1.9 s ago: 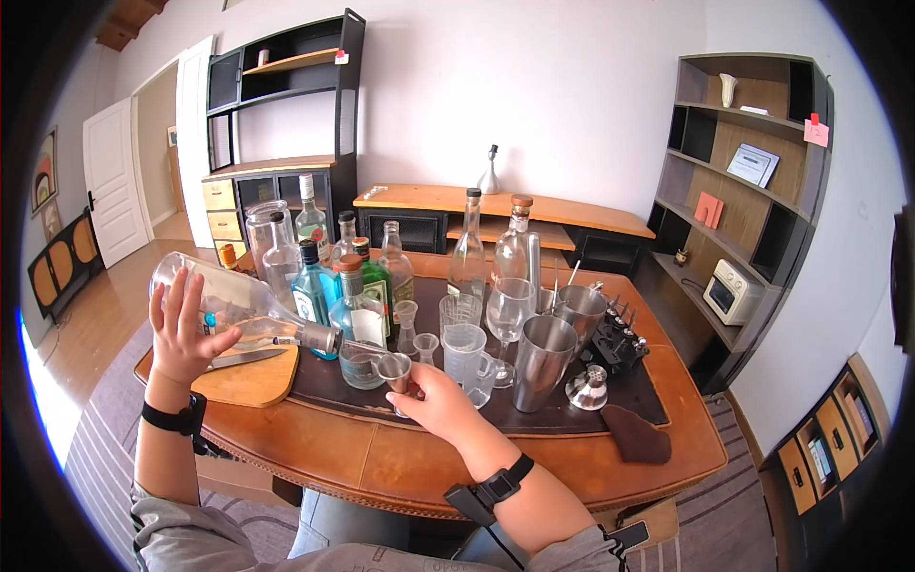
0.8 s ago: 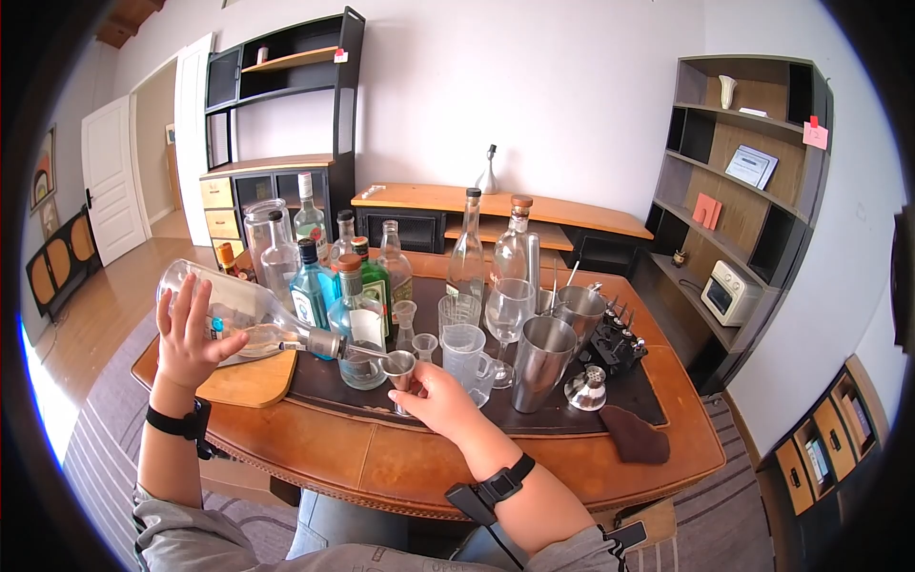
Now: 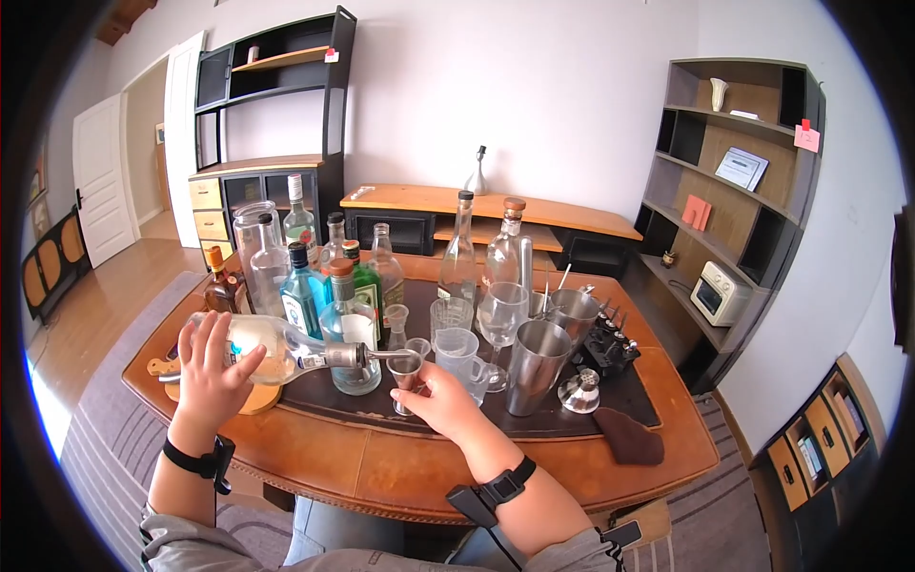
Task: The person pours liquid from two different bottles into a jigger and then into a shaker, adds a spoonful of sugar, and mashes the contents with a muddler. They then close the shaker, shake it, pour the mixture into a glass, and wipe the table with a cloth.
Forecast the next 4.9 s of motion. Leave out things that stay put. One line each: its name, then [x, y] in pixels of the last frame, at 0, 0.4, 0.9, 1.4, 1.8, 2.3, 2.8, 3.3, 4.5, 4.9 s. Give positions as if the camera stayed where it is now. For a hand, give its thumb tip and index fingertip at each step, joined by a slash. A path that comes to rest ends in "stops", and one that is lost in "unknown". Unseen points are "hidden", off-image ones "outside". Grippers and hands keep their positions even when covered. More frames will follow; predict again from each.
clear Martell bottle: [266, 350] [332, 343] [384, 366] [389, 376] [392, 379] [394, 379] [393, 379] [393, 381] [367, 367] [391, 381]
steel jigger: [406, 379] [478, 345] [577, 313] [559, 324] [562, 320] [553, 321] [596, 355] [558, 394] [522, 399] [522, 399]
metal pour spout: [380, 355] [370, 229] [409, 256] [416, 267] [423, 271] [427, 272] [428, 273] [428, 273] [373, 252] [438, 279]
left hand: [238, 367]/[260, 345] [339, 413]/[291, 316] [381, 429]/[356, 333] [385, 430]/[367, 346] [389, 431]/[369, 348] [389, 432]/[374, 351] [388, 432]/[373, 350] [387, 432]/[373, 348] [376, 432]/[337, 338] [384, 448]/[359, 351]
right hand: [392, 392]/[406, 390] [464, 356]/[475, 355] [581, 338]/[591, 330] [584, 343]/[580, 325] [583, 338]/[576, 321] [581, 338]/[574, 320] [599, 363]/[604, 353] [560, 417]/[549, 394] [599, 374]/[594, 363] [520, 358]/[519, 347]

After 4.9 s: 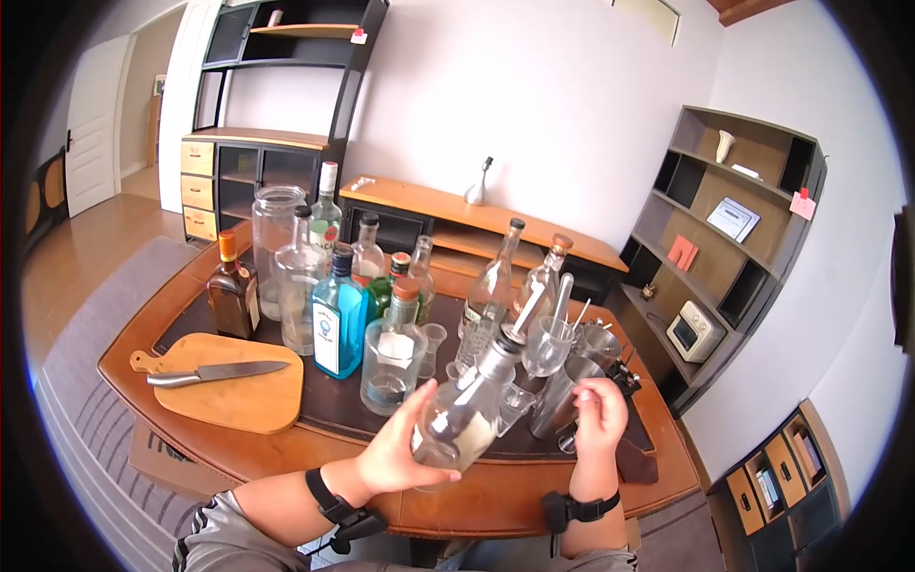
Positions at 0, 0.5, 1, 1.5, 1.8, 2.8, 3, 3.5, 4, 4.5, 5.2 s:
clear Martell bottle: [465, 415] [471, 434] [504, 439] [465, 254] [460, 254] [455, 284] [453, 289] [455, 306] stops
metal pour spout: [522, 317] [538, 355] [659, 396] [558, 138] [518, 150] [488, 214] [484, 222] [480, 230] [484, 232] [479, 230] [488, 232]
left hand: [455, 480]/[428, 382] [461, 494]/[448, 399] [454, 486]/[444, 391] [452, 457]/[445, 390] [455, 460]/[453, 400] [452, 460]/[455, 400] [452, 459]/[454, 401] [453, 458]/[455, 400] [451, 454]/[453, 399] [450, 453]/[455, 401] [449, 454]/[458, 405]
right hand: [580, 394]/[582, 385] [504, 373]/[503, 370] [639, 393]/[627, 400] [525, 136]/[528, 149] [498, 149]/[497, 162] [471, 214]/[471, 225] [467, 220]/[467, 233] [457, 233]/[471, 242] [464, 237]/[477, 249] [464, 236]/[483, 242] [469, 235]/[485, 245]

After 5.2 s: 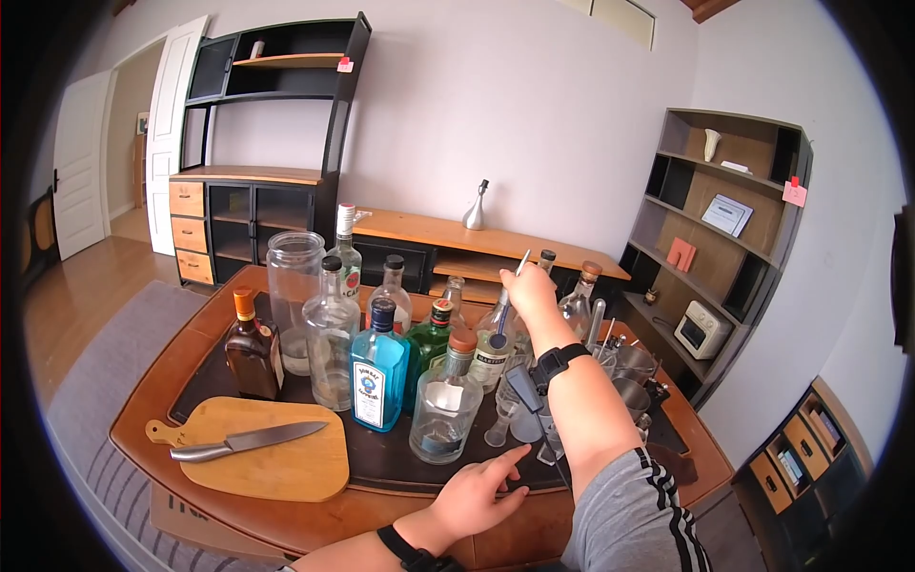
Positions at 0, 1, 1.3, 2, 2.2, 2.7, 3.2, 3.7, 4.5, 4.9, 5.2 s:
metal pour spout: [520, 266] [523, 254] [513, 227] [462, 255] [460, 255] [458, 265] [457, 264] [455, 268] [462, 260] [542, 150] [665, 148]
clear bottle with orange label: [452, 303] [452, 303] [452, 303] [452, 303] [452, 303] [452, 303] [452, 303] [452, 303] [440, 307] [477, 233] [583, 300]
right hand: [503, 271]/[517, 279] [506, 261]/[521, 265] [490, 235]/[496, 230] [449, 271]/[461, 261] [448, 271]/[459, 261] [447, 262]/[460, 260] [447, 268]/[459, 265] [444, 272]/[456, 266] [445, 284]/[460, 277] [512, 168]/[525, 169] [626, 170]/[633, 178]

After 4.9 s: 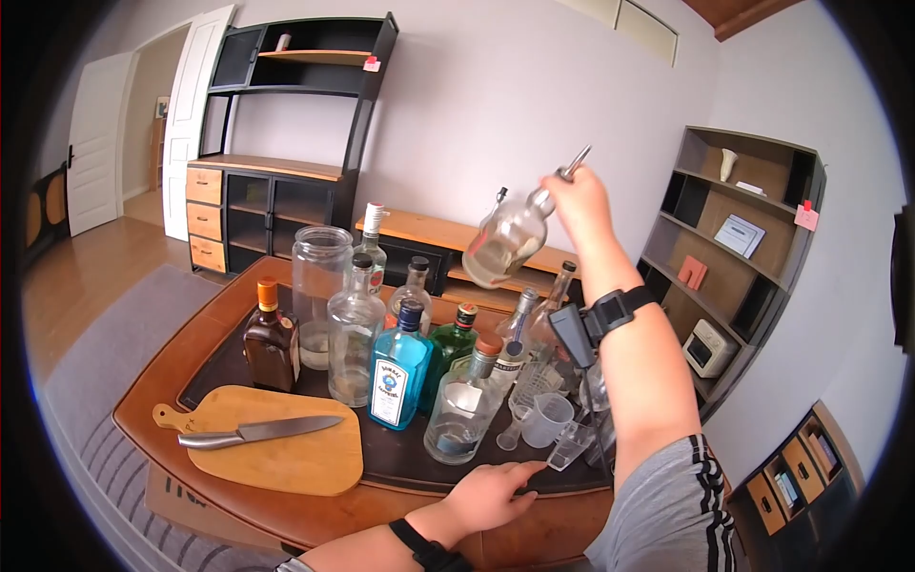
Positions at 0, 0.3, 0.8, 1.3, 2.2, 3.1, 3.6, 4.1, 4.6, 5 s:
metal pour spout: [573, 164] [692, 172] [613, 384] [570, 406] [559, 393] stops
clear bottle with orange label: [508, 240] [610, 309] [558, 478] [543, 483] stops
left hand: [534, 497]/[544, 462] [529, 485]/[533, 461] [532, 483]/[539, 437] [532, 513]/[531, 440] [541, 510]/[542, 446] [527, 506]/[528, 444] stops
right hand: [544, 180]/[555, 182] [656, 190]/[661, 198] [583, 410]/[597, 396] [550, 446]/[563, 418] [554, 474]/[556, 447] stops

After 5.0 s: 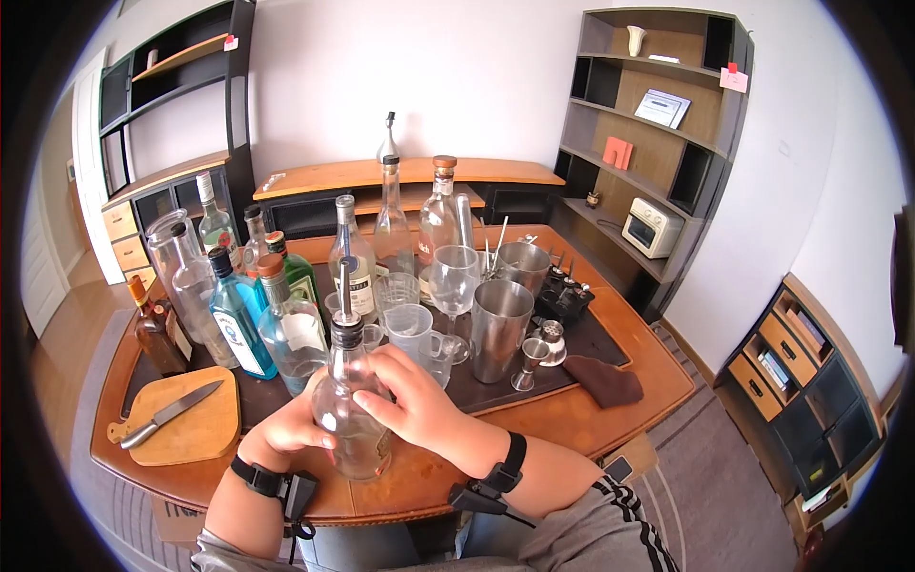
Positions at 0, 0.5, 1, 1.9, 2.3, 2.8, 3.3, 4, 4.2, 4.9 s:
steel jigger: [529, 363] [527, 364] [525, 364] [533, 355] [547, 341] [423, 394] [413, 398] [407, 406] stops
metal pour spout: [346, 302] [361, 297] [355, 288] [339, 269] [338, 264] [354, 284] [245, 441] [329, 332] [361, 308] [337, 324]
clear bottle with orange label: [352, 412] [353, 409] [353, 403] [347, 392] [347, 393] [347, 396] [262, 388] [231, 333] [233, 298] [231, 321]
left hand: [335, 444]/[356, 369] [337, 441]/[356, 365] [334, 435]/[351, 361] [333, 410]/[338, 352] [332, 408]/[340, 351] [347, 434]/[327, 352] [314, 439]/[206, 362] [253, 350]/[189, 322] [245, 314]/[192, 289] [238, 335]/[202, 309]
right hand: [359, 399]/[351, 366] [472, 341]/[468, 330] [533, 327]/[534, 326] [534, 338]/[545, 326] [580, 320]/[611, 299] [409, 395]/[413, 350] [401, 406]/[401, 359] [396, 418]/[389, 370] [398, 415]/[392, 370] [402, 427]/[388, 371]

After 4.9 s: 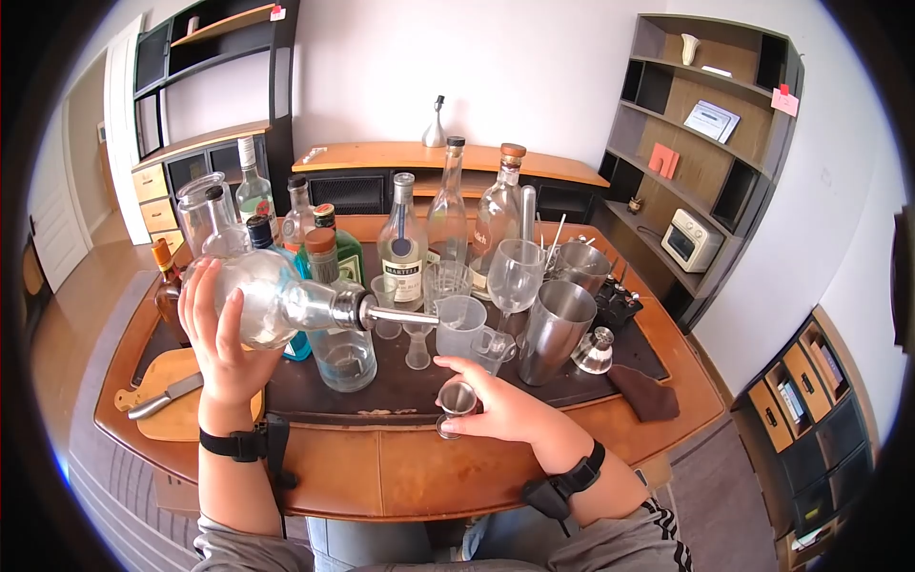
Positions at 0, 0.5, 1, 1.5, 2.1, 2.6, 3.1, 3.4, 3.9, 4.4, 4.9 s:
steel jigger: [455, 408] [453, 414] [470, 401] [472, 407] [468, 409] [468, 412] [469, 416] stops
metal pour spout: [396, 315] [432, 352] [436, 358] [446, 373] [447, 378] [447, 382] [446, 387] stops
clear bottle with orange label: [272, 300] [293, 314] stops
left hand: [275, 315]/[239, 286] [299, 328]/[282, 306] [289, 325]/[285, 309] [291, 328]/[297, 321] [293, 329]/[297, 327] [296, 329]/[295, 333] [294, 331]/[296, 340] [292, 330]/[295, 338] [293, 332]/[289, 341] unknown
right hand: [447, 427]/[438, 367] [450, 432]/[440, 402] [459, 421]/[459, 382] [460, 429]/[456, 387] [457, 432]/[452, 389] [457, 434]/[453, 390] [462, 442]/[452, 397] [464, 444]/[452, 401] stops

